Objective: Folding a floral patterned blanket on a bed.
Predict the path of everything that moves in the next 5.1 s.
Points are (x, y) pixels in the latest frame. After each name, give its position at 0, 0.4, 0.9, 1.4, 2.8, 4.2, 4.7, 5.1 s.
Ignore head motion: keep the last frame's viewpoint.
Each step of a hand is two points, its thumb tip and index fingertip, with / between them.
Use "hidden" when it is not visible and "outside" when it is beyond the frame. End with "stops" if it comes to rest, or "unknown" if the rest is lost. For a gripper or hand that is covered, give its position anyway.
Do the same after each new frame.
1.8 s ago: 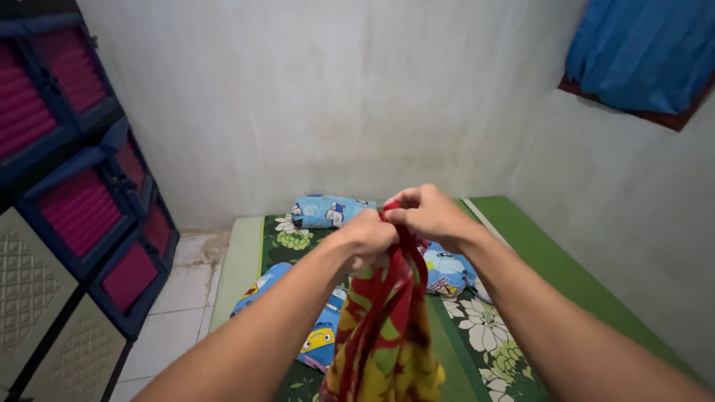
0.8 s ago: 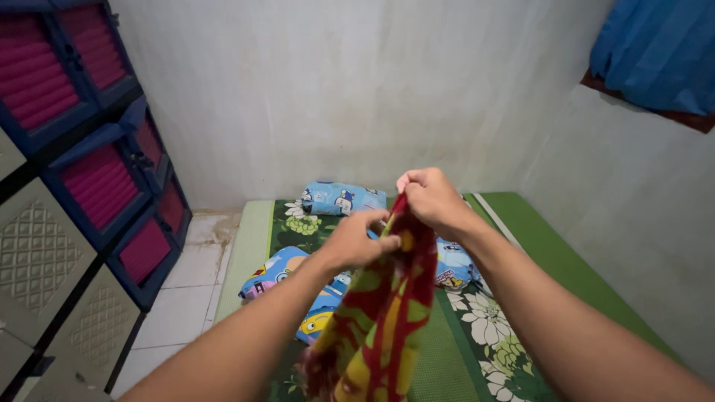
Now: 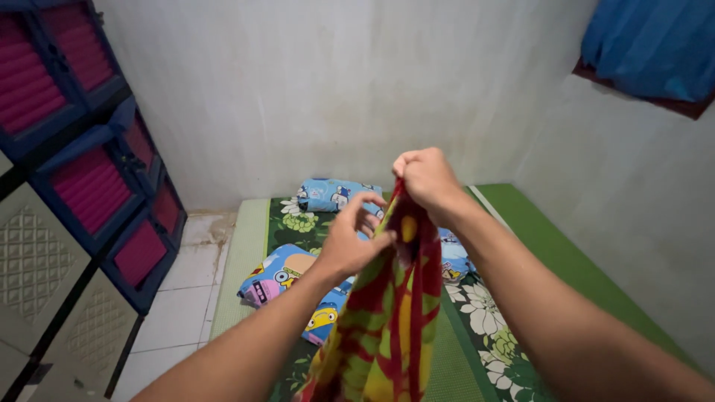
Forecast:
red floral blanket: (383, 313) (383, 312) (383, 318) (398, 299) (355, 328) (391, 319) (392, 318) (401, 288)
left hand: (395, 246)/(390, 208) (392, 240)/(371, 221) (407, 260)/(377, 258) (388, 333)/(384, 307) (364, 243)/(378, 244) (407, 305)/(399, 267) (412, 322)/(385, 321) (392, 282)/(376, 279)
right hand: (408, 176)/(398, 181) (413, 181)/(405, 186) (416, 178)/(412, 187) (433, 150)/(427, 155) (379, 280)/(384, 266) (397, 137)/(413, 149) (429, 126)/(440, 135) (452, 99)/(462, 109)

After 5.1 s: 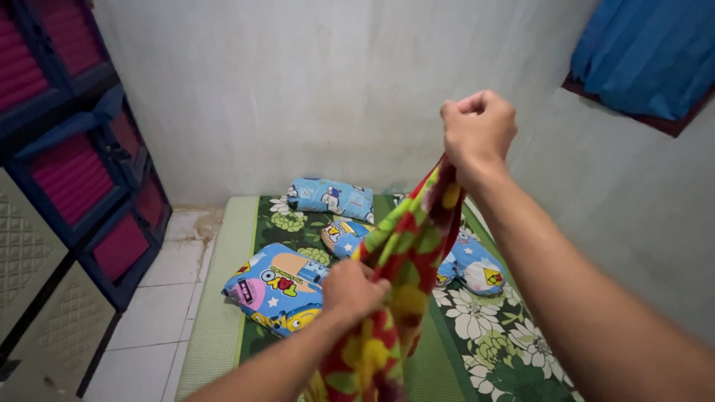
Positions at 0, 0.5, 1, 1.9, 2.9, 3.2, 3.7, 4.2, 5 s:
red floral blanket: (397, 290) (414, 288) (409, 311) (353, 303) (392, 284) (378, 265) (379, 273) (381, 289) (374, 299)
left hand: (387, 285)/(371, 281) (373, 306)/(375, 319) (350, 305)/(325, 310) (367, 242)/(376, 219) (320, 331)/(302, 328) (279, 286)/(266, 290) (244, 274)/(244, 271) (211, 395)/(195, 390) (258, 247)/(241, 238)
right hand: (450, 106)/(460, 115) (494, 85)/(503, 96) (517, 119)/(524, 127) (387, 239)/(379, 221) (473, 165)/(469, 152) (474, 161)/(467, 149) (486, 146)/(481, 132) (492, 152)/(483, 134) (424, 191)/(419, 186)

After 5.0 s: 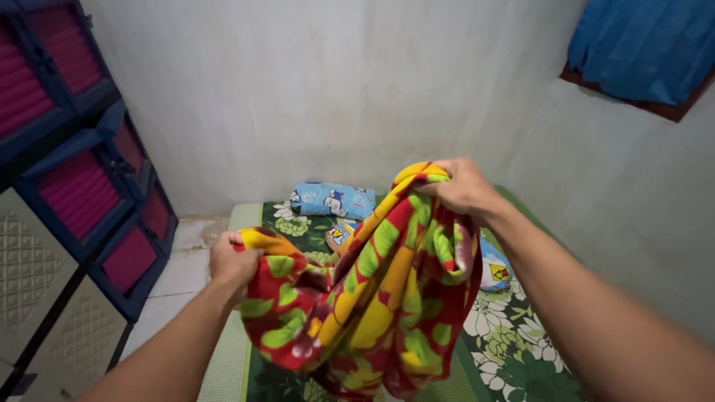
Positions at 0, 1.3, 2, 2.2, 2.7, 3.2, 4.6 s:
red floral blanket: (374, 296) (374, 291) (427, 312) (410, 300) (396, 266) (361, 257) (387, 296)
left hand: (261, 249)/(244, 241) (152, 299)/(130, 307) (395, 281)/(394, 264) (367, 284)/(363, 267) (280, 265)/(280, 247) (236, 181)/(227, 186) (318, 219)/(321, 200)
right hand: (419, 189)/(415, 184) (491, 193)/(483, 175) (439, 225)/(416, 217) (465, 203)/(448, 193) (454, 169)/(448, 155) (450, 192)/(447, 185) (464, 131)/(464, 153)

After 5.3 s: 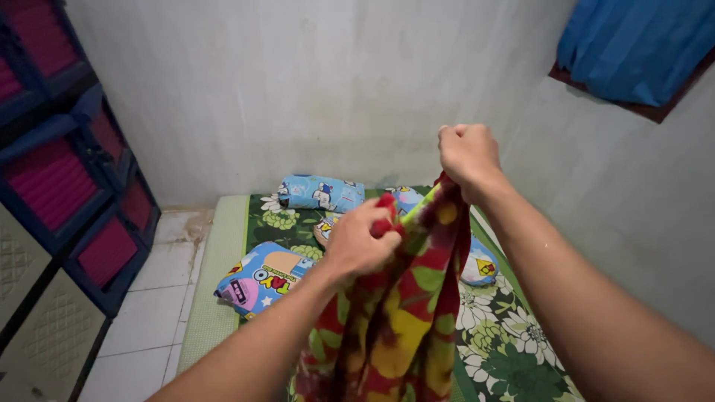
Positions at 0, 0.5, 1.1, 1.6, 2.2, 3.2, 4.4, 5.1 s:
red floral blanket: (391, 307) (367, 303) (331, 283) (350, 302) (351, 291) (362, 278) (317, 239) (386, 276)
left hand: (395, 237)/(388, 230) (325, 245)/(321, 205) (166, 180)/(156, 190) (245, 242)/(239, 222) (367, 192)/(373, 168) (368, 189)/(366, 175) (171, 107)/(164, 85) (384, 197)/(381, 178)
right hand: (447, 131)/(446, 153) (457, 116)/(460, 140) (510, 118)/(507, 136) (470, 123)/(472, 141) (356, 217)/(356, 176) (381, 185)/(377, 164) (456, 224)/(455, 211) (425, 162)/(405, 146)

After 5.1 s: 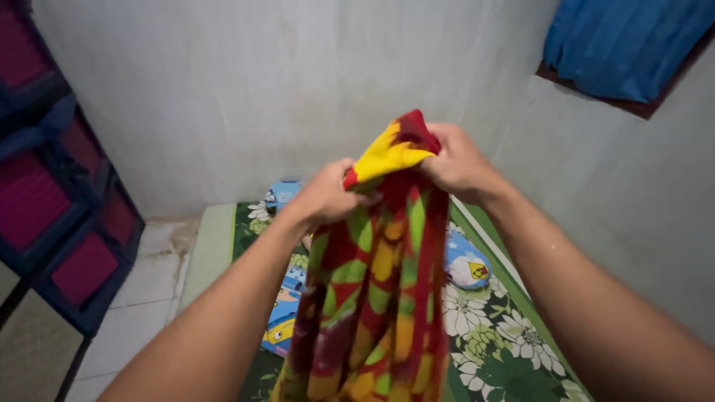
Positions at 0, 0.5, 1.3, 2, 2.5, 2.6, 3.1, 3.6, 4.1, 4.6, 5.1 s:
red floral blanket: (374, 274) (406, 254) (383, 274) (349, 271) (341, 311) (341, 323) (372, 376) outside outside (357, 352) (371, 300)
left hand: (371, 195)/(368, 177) (387, 224)/(371, 204) (387, 198)/(380, 180) (302, 214)/(301, 219) (348, 211)/(347, 203) (352, 219)/(351, 209) (379, 281)/(383, 268) (402, 348)/(379, 326) (343, 330)/(336, 335) (334, 277)/(326, 269) (359, 200)/(369, 186)
right hand: (410, 160)/(391, 145) (464, 105)/(455, 100) (404, 140)/(390, 135) (377, 146)/(369, 141) (374, 223)/(370, 210) (378, 239)/(375, 230) (399, 313)/(399, 299) (396, 370)/(397, 358) outside (400, 353)/(405, 361) (385, 251)/(412, 193)

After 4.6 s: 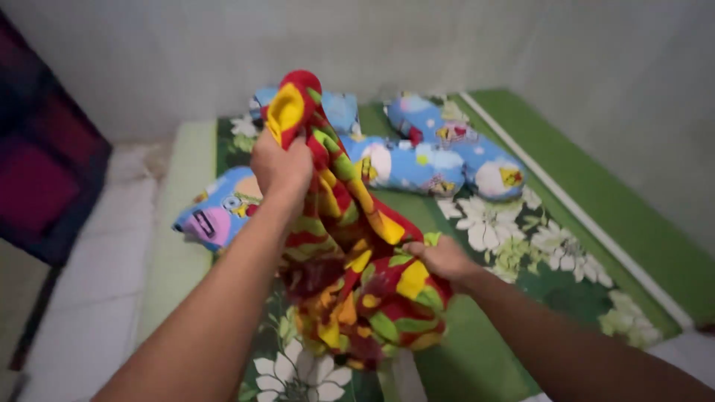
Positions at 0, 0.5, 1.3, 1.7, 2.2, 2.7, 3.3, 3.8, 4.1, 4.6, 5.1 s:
red floral blanket: (346, 246) (359, 86) outside outside outside (342, 16) (317, 7) (294, 12) outside outside outside
left hand: (300, 129)/(287, 122) outside outside outside outside outside outside outside outside outside unknown
right hand: (407, 247)/(414, 259) (387, 12)/outside unknown

